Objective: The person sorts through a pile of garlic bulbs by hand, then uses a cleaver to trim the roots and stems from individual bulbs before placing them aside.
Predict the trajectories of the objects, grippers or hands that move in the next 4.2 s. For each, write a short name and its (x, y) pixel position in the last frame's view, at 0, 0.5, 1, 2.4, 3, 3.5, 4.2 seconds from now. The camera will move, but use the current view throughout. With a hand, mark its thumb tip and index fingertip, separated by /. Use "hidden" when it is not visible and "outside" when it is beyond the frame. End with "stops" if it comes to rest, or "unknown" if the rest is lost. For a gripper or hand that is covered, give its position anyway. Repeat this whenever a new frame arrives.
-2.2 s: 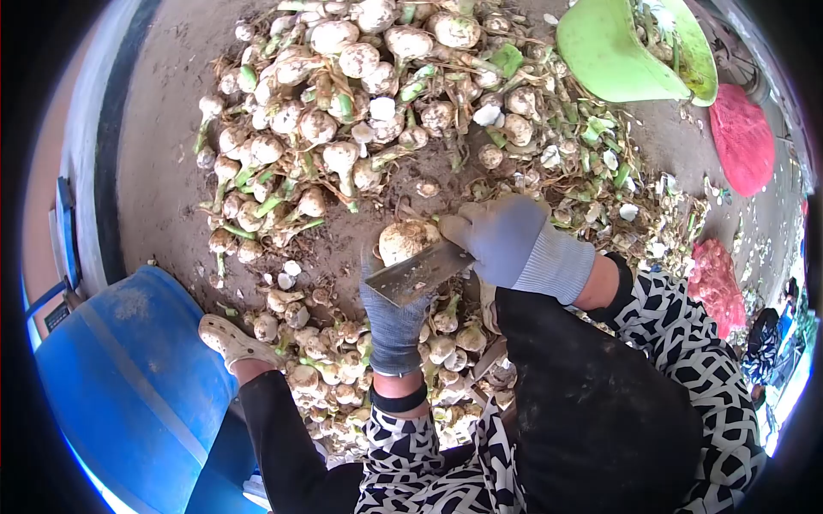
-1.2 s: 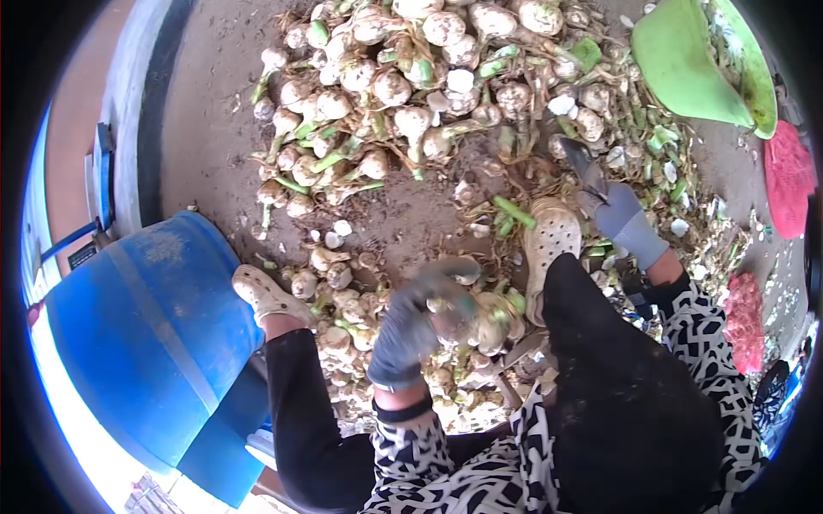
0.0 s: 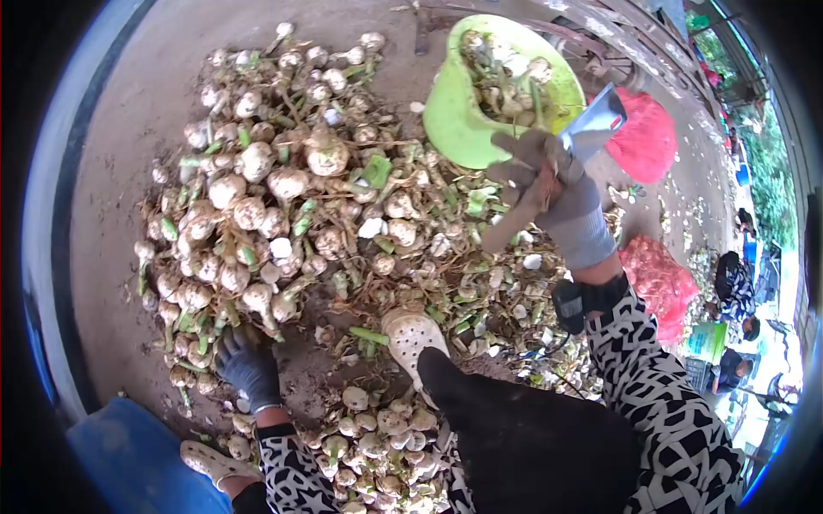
cleaver: (585, 131) (348, 372) (380, 304) (326, 349) (372, 311) (376, 341) (361, 301)
garlic bulb: (244, 335) (326, 353) (379, 388) hidden hidden hidden hidden
garlic bulb: (259, 298) (259, 298) (259, 298) (298, 342) (372, 396) (347, 394) hidden
garlic bulb: (283, 308) (283, 308) (283, 308) (283, 308) (283, 308) (283, 308) (299, 318)
left hand: (263, 342)/(237, 327) (343, 363)/(310, 335) (404, 394)/(366, 355) (313, 364)/(286, 327) (385, 400)/(347, 358) (355, 402)/(351, 376) (312, 325)/(293, 311)
right hand: (556, 151)/(517, 141) (385, 350)/(362, 335) (411, 320)/(407, 309) (355, 338)/(347, 324) (386, 321)/(382, 314) (384, 348)/(377, 342) (377, 317)/(381, 310)

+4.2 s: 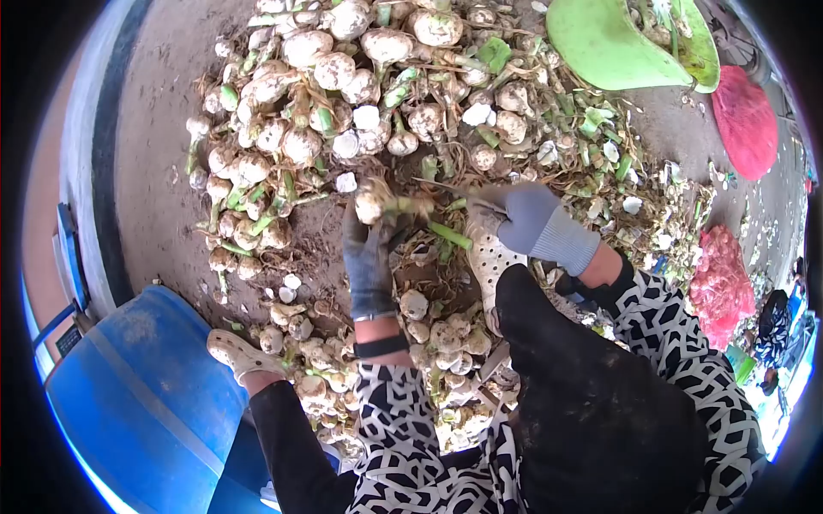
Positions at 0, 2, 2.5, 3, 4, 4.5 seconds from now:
cleaver: (457, 193) (442, 222) (477, 231) (431, 219) (404, 325) (415, 283)
garlic bulb: (373, 202) (432, 301) (372, 390) hidden hidden hidden
garlic bulb: (275, 233) (275, 233) (275, 233) (273, 232) (385, 288) (428, 352)
left hand: (389, 212)/(367, 193) (466, 328)/(421, 262) (394, 391)/(395, 356) (289, 229)/(261, 233) (387, 296)/(380, 257) (458, 374)/(428, 314)
right hand: (473, 215)/(476, 208) (479, 275)/(475, 273) (483, 248)/(479, 240) (450, 247)/(454, 236) (461, 287)/(436, 264) (471, 245)/(464, 240)

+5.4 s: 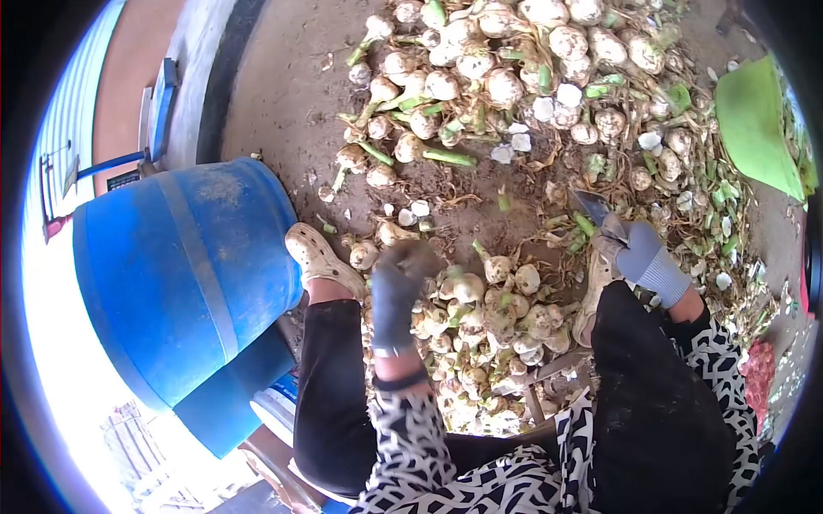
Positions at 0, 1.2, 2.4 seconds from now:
cleaver: (593, 209) (602, 163) (607, 210)
garlic bulb: (381, 176) (541, 227) hidden
left hand: (436, 252)/(421, 238) (586, 263)/(550, 193) (442, 266)/(413, 244)
right hand: (600, 243)/(605, 238) (581, 227)/(577, 224) (598, 216)/(598, 209)

